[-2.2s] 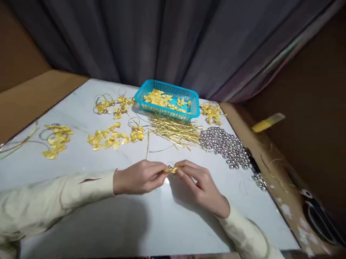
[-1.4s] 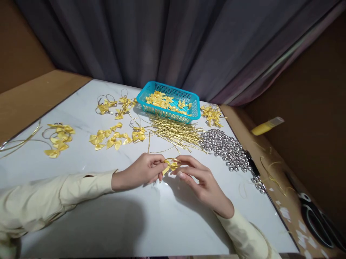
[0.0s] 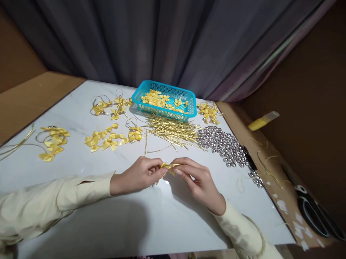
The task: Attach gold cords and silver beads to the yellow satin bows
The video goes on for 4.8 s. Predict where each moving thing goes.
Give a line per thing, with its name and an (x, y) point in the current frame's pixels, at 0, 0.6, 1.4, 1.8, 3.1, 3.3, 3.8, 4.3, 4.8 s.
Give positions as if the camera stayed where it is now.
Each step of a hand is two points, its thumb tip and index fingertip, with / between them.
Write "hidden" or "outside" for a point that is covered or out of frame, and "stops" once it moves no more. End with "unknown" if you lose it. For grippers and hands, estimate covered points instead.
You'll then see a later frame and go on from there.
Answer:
yellow satin bow with gold loop and silver bead: (169, 168) (169, 168) (170, 174) (169, 171) (167, 161) stops
needle with yellow thread: hidden (181, 170) (200, 153) (213, 141) (171, 164) (170, 164) (169, 167) stops
left hand: (166, 170)/(159, 179) (161, 170)/(161, 177) (162, 175)/(160, 183) (165, 172)/(160, 181) (165, 159)/(162, 174) stops
right hand: (178, 171)/(169, 174) (191, 178)/(183, 182) unknown

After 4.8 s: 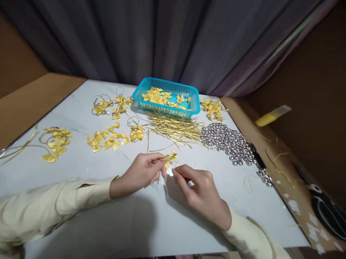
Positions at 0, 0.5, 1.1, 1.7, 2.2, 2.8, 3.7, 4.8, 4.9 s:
left hand: (168, 159)/(166, 175) (168, 160)/(165, 175) (167, 161)/(165, 175) (166, 160)/(165, 174) (166, 163)/(164, 176) (170, 157)/(166, 178) (169, 160)/(165, 173) (170, 167)/(170, 179) (171, 169)/(171, 179)

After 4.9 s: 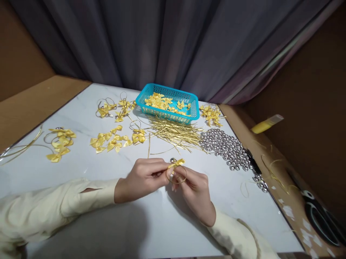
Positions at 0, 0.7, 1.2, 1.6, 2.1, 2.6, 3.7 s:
yellow satin bow with gold loop and silver bead: (176, 165) (176, 192) (174, 182) (172, 181) (170, 181) (170, 179) (170, 177)
left hand: (172, 171)/(171, 181) (165, 189)/(156, 203) (165, 181)/(153, 192) (164, 182)/(154, 192) (162, 181)/(153, 190) (163, 179)/(154, 186) (162, 177)/(154, 185)
right hand: (176, 172)/(168, 180) (178, 181)/(170, 171) (180, 189)/(184, 184) (179, 180)/(183, 190) (176, 179)/(177, 185) (180, 176)/(174, 181) (177, 173)/(180, 183)

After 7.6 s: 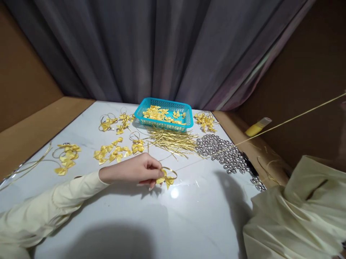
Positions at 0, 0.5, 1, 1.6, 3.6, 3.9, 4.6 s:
yellow satin bow with gold loop and silver bead: (165, 178) (166, 186) (170, 174) (174, 175) (165, 174) (162, 166) (167, 171)
needle with yellow thread: hidden hidden (307, 110) (180, 188) hidden (160, 179) (168, 168)
left hand: (161, 176)/(151, 186) (154, 183)/(150, 191) (161, 174)/(158, 185) (167, 176)/(167, 186) (162, 177)/(156, 187) (158, 173)/(163, 182) (167, 170)/(165, 181)

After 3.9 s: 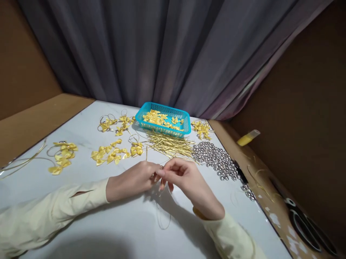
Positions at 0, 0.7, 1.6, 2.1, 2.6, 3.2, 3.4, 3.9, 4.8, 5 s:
yellow satin bow with gold loop and silver bead: (161, 170) (166, 176) (163, 165) (165, 169) (164, 177) (167, 174) (168, 174) (169, 171) (170, 172) (171, 173)
needle with yellow thread: (161, 183) (168, 173) (191, 170) (165, 173) hidden hidden hidden hidden hidden hidden
left hand: (157, 177)/(161, 187) (166, 175)/(163, 185) (161, 167)/(158, 176) (160, 171)/(156, 181) (164, 178)/(160, 187) (169, 175)/(163, 184) (168, 174)/(163, 181) (173, 172)/(168, 178) (174, 167)/(166, 180) (175, 167)/(171, 178)
right hand: (157, 171)/(164, 177) (168, 171)/(169, 172) (210, 167)/(213, 171) (167, 171)/(172, 176) (165, 170)/(169, 172) (169, 168)/(171, 168) (171, 167)/(173, 170) (172, 166)/(173, 168) stops

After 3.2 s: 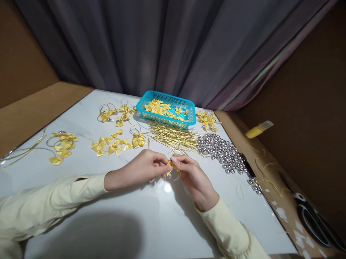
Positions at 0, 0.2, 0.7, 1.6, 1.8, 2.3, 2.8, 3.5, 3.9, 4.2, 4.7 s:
yellow satin bow with gold loop and silver bead: (170, 167) (171, 166) (172, 164) (174, 164) (174, 166) (176, 164) (174, 163) stops
left hand: (172, 168)/(166, 177) (171, 167)/(166, 174) (176, 165)/(171, 171) (178, 160)/(168, 173) (179, 160)/(174, 171) (179, 159)/(175, 169) (180, 170)/(175, 171) (180, 166)/(174, 169) (179, 168)/(174, 169) (179, 167)/(171, 168) (176, 166)/(169, 168)
right hand: (173, 161)/(174, 161) (174, 160)/(177, 163) (175, 158)/(177, 161) (177, 158)/(179, 159) (176, 160)/(179, 160) (180, 157)/(182, 159) (178, 158)/(180, 159) (178, 158)/(182, 160) (179, 156)/(179, 156) (179, 165)/(178, 171) (183, 164)/(181, 167)

